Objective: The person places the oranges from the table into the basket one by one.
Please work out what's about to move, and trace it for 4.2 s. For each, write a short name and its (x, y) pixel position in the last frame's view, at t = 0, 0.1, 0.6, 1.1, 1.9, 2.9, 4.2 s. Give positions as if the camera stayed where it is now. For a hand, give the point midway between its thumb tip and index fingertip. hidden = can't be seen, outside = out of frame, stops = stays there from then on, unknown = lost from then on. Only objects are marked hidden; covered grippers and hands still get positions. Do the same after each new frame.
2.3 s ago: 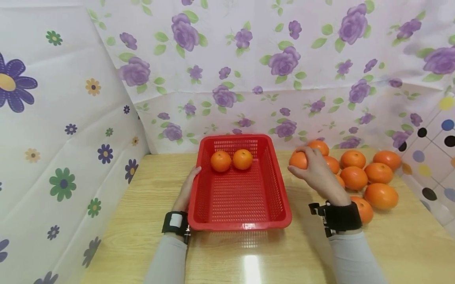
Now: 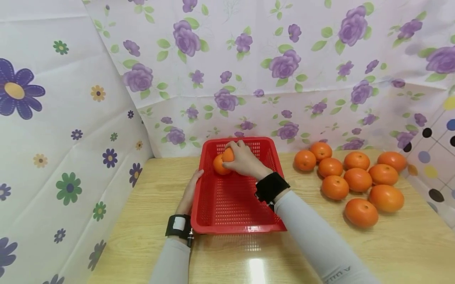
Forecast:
orange: (231, 156) (230, 155) (224, 162) (223, 170) (221, 183) stops
right hand: (222, 155) (221, 155) (217, 160) (213, 170) (211, 184) (209, 182) (210, 168)

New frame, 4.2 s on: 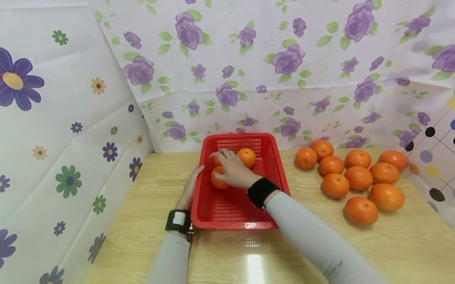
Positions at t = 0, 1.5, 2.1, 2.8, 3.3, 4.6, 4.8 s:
right hand: (210, 164) (242, 123) (275, 115) (302, 120) (304, 127) (297, 145) (295, 148)

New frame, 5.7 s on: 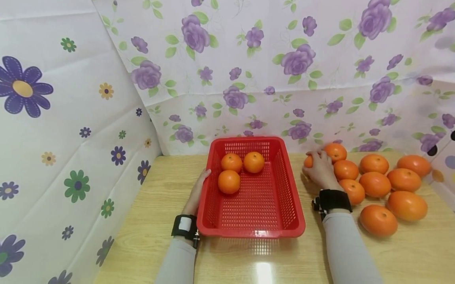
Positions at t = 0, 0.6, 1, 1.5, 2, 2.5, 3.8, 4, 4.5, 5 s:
orange: (314, 163) (313, 163) (313, 156) (313, 151) (311, 149) (306, 145) (254, 149) (250, 157) (252, 171) (254, 179)
right hand: (301, 161) (301, 161) (301, 154) (302, 148) (301, 145) (295, 142) (244, 149) (240, 156) (241, 171) (244, 180)

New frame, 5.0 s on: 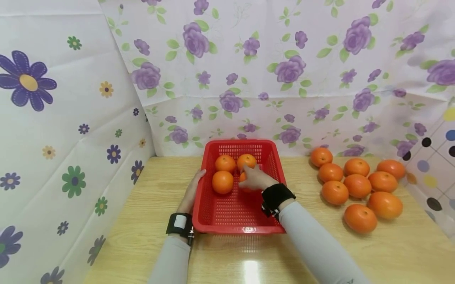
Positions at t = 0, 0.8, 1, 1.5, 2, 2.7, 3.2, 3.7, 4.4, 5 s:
right hand: (238, 180) (233, 175) (233, 174) (236, 165) (242, 156) (251, 141) (264, 135) (291, 134) (348, 145) (346, 178)

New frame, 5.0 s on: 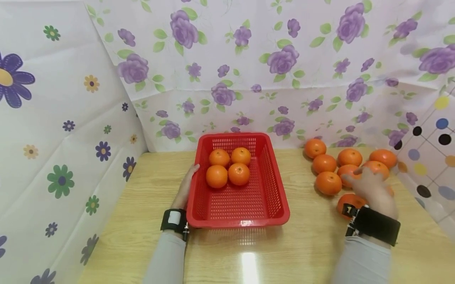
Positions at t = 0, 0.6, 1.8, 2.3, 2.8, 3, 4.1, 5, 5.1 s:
orange: (353, 207) (353, 207) (353, 207) (354, 200) (351, 183) (343, 178) (300, 167) (275, 166) (271, 165)
right hand: (340, 169) (350, 175) (332, 202) (340, 174) (333, 166) (324, 168) (284, 163) (260, 165) (257, 164)

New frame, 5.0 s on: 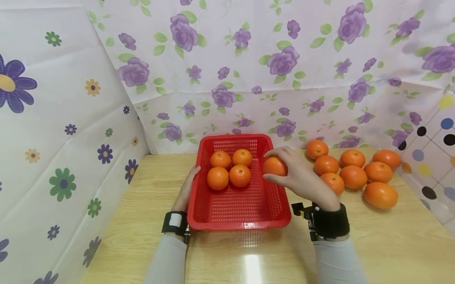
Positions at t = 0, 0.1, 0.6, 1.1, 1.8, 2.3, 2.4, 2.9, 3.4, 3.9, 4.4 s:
orange: (275, 168) (272, 167) (256, 166) (233, 169) (221, 174) (216, 187) (214, 189) (214, 197) (215, 200) (219, 199) (219, 199)
right hand: (261, 166) (257, 166) (241, 168) (221, 172) (212, 177) (209, 189) (208, 192) (207, 197) (209, 202) (202, 193) (208, 170)

